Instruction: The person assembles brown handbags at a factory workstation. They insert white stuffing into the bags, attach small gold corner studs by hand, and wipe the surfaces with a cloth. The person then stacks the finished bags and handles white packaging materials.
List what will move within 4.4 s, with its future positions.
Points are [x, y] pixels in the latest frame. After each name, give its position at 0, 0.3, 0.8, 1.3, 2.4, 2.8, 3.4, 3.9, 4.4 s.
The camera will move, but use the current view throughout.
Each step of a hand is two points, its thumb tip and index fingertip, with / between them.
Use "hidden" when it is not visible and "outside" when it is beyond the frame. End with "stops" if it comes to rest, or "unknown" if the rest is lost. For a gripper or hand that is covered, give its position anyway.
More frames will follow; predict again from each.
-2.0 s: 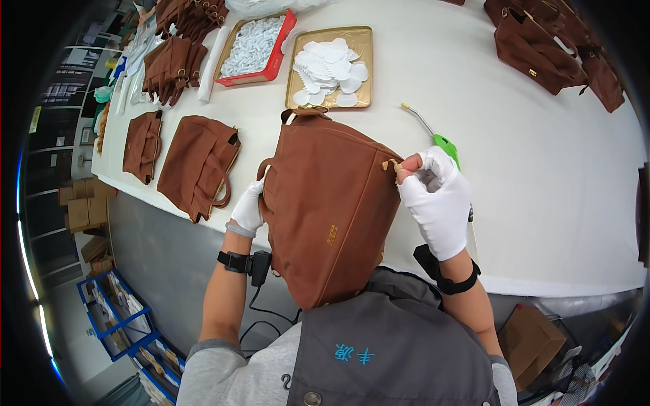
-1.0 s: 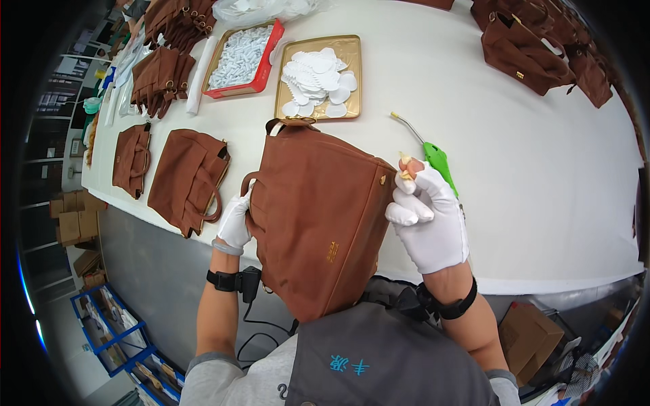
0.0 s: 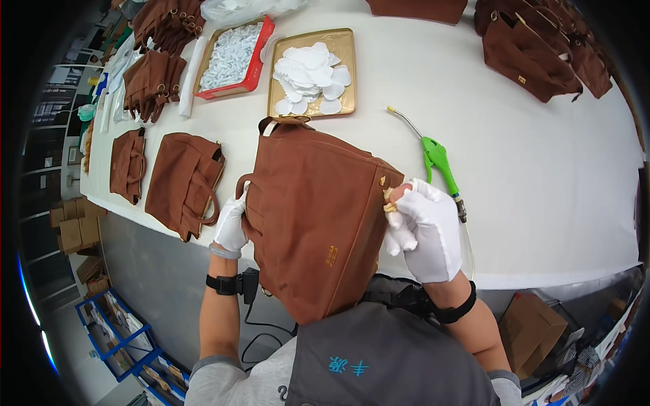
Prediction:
brown handbag: [313, 218] [313, 220] [313, 217] [316, 219] [307, 221] [306, 221] [305, 216] [306, 209] [314, 197]
wad of yellowish protective film scraps: [389, 200] [383, 192] [387, 181] [404, 163] [374, 187] [369, 175] [365, 175] [398, 279] [368, 297]
left hand: [245, 191]/[261, 183] [245, 194]/[260, 183] [244, 191]/[260, 183] [247, 194]/[261, 185] [249, 195]/[260, 185] [249, 202]/[262, 189] [251, 205]/[261, 193] [245, 208]/[259, 202] [254, 202]/[266, 198]
right hand: [402, 190]/[394, 199] [398, 188]/[393, 195] [399, 179]/[397, 181] [407, 167]/[410, 160] [387, 180]/[390, 177] [379, 180]/[382, 180] [378, 174]/[378, 170] [402, 276]/[399, 274] [375, 298]/[375, 299]

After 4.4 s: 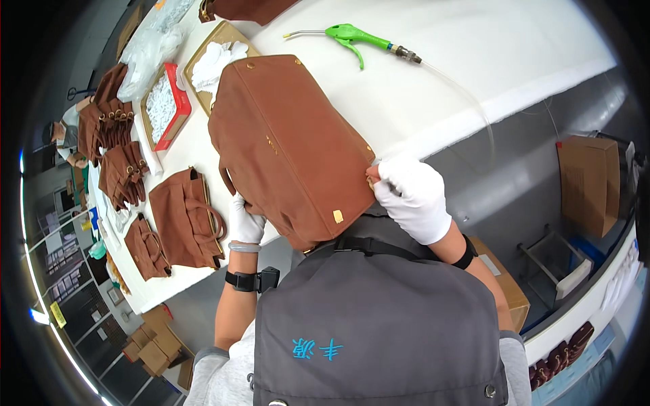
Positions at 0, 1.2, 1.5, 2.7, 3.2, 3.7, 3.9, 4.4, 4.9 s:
brown handbag: [289, 150] [298, 163] [293, 165] [295, 162] [296, 160] [297, 161] [298, 159] [297, 162] [231, 143]
wad of yellowish protective film scraps: [371, 180] [389, 205] [416, 205] [368, 236] [359, 233] [358, 240] [354, 233] [412, 162] [492, 106]
left hand: [242, 189]/[250, 179] [245, 195]/[254, 184] [244, 197]/[253, 185] [249, 192]/[256, 179] [250, 191]/[258, 179] [253, 191]/[261, 178] [253, 192]/[261, 178] [254, 193]/[265, 180] [173, 189]/[187, 171]
right hand: [380, 177]/[378, 176] [402, 205]/[402, 204] [417, 204]/[411, 202] [371, 230]/[373, 230] [366, 228]/[373, 231] [363, 236]/[370, 230] [360, 234]/[366, 231] [406, 166]/[407, 162] [497, 103]/[493, 103]

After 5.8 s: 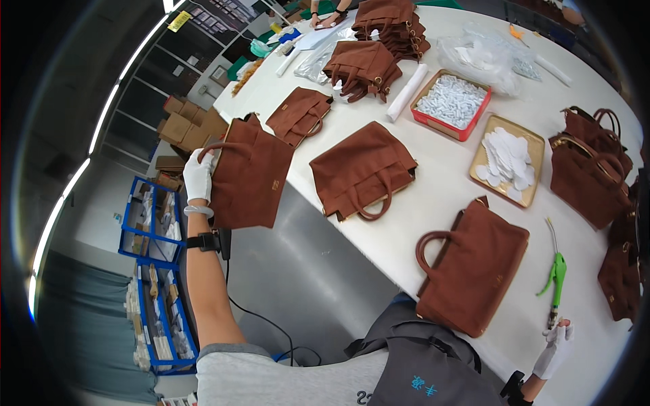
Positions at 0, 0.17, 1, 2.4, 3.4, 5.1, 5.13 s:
brown handbag: [247, 175] [262, 133] hidden [317, 112] stops
brown handbag: [621, 282] [621, 282] [621, 282] [621, 282] [621, 269] [508, 283] [505, 281]
wad of yellowish protective film scraps: hidden hidden [533, 334] [510, 303] hidden hidden [603, 361]
left hand: [211, 152]/[214, 152] [237, 118]/[239, 119] [323, 66]/[324, 62] [502, 308]/[514, 293] unknown
right hand: [563, 323]/[560, 324] [558, 309]/[554, 310] [532, 335]/[529, 335] [514, 307]/[513, 305] unknown

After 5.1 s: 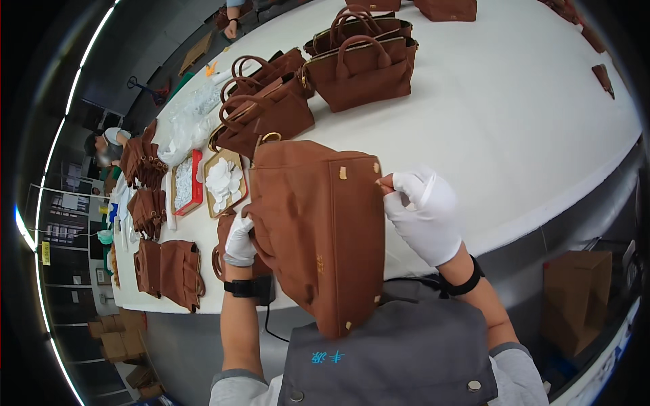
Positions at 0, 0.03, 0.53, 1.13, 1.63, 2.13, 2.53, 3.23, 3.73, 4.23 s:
brown handbag: [317, 233] [312, 235] [384, 225] [379, 232] stops
wad of yellowish protective film scraps: [381, 184] [383, 187] [462, 192] [428, 195] [431, 192] [436, 185] [426, 187] [425, 186] [426, 185] [454, 187]
left hand: [250, 216]/[257, 202] [248, 220]/[255, 206] [328, 210]/[335, 211] [324, 213]/[327, 216] [324, 215]/[327, 215] [326, 213]/[328, 217] [326, 214]/[327, 219] [326, 216]/[329, 218] [328, 212]/[331, 212] [327, 212]/[331, 211]
right hand: [397, 184]/[397, 181] [400, 185]/[400, 182] [465, 192]/[461, 193] [431, 200]/[431, 200] [433, 195]/[433, 195] [442, 189]/[444, 187] [431, 194]/[433, 190] [431, 192]/[431, 190] [432, 192]/[432, 187] [451, 193]/[449, 193]

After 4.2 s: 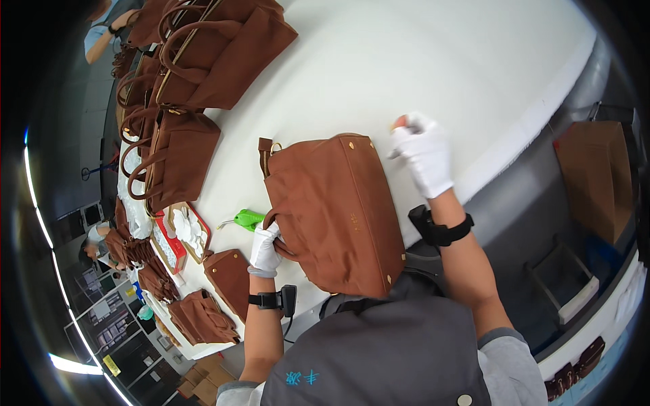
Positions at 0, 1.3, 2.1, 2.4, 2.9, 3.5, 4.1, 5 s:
brown handbag: [333, 215] [302, 223] [320, 211] [323, 209] [326, 208] [328, 205] [331, 204] [335, 196]
wad of yellowish protective film scraps: [395, 127] [403, 293] [382, 282] [378, 278] [376, 276] [379, 275] [401, 258] [383, 271]
left hand: [278, 217]/[283, 211] [264, 228]/[264, 215] [269, 220]/[271, 211] [269, 219]/[273, 211] [271, 221]/[274, 211] [271, 221]/[276, 212] [273, 222]/[277, 210] [276, 216]/[282, 209]
right hand: [395, 136]/[393, 138] [412, 288]/[409, 287] [391, 282]/[395, 281] [385, 278]/[386, 276] [382, 279]/[383, 280] [387, 276]/[388, 273] [405, 260]/[407, 258] [388, 272]/[392, 277]

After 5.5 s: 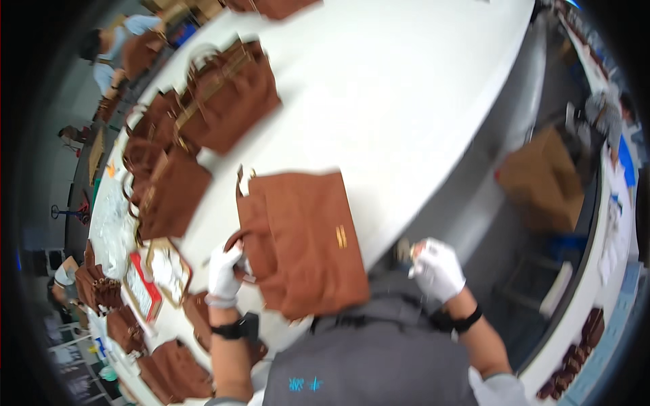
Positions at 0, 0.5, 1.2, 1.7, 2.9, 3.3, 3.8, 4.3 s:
brown handbag: [302, 242] [344, 41] [340, 21] [337, 11] [344, 11] stops
brown handbag: [232, 110] [232, 110] [232, 110] [232, 110] [324, 66] [375, 119] [368, 128] [341, 42]
wad of yellowish protective film scraps: [409, 250] [461, 139] [340, 58] [497, 84] [451, 114] [424, 101] [411, 102] [411, 99]
left hand: [241, 236]/[247, 232] [326, 4]/[328, 4] unknown
right hand: [419, 249]/[417, 251] [464, 135]/[459, 137] [351, 59]/[349, 64] [499, 85]/[496, 84] [448, 111]/[448, 111] [425, 98]/[423, 103] [412, 98]/[410, 102] [412, 93]/[413, 98]

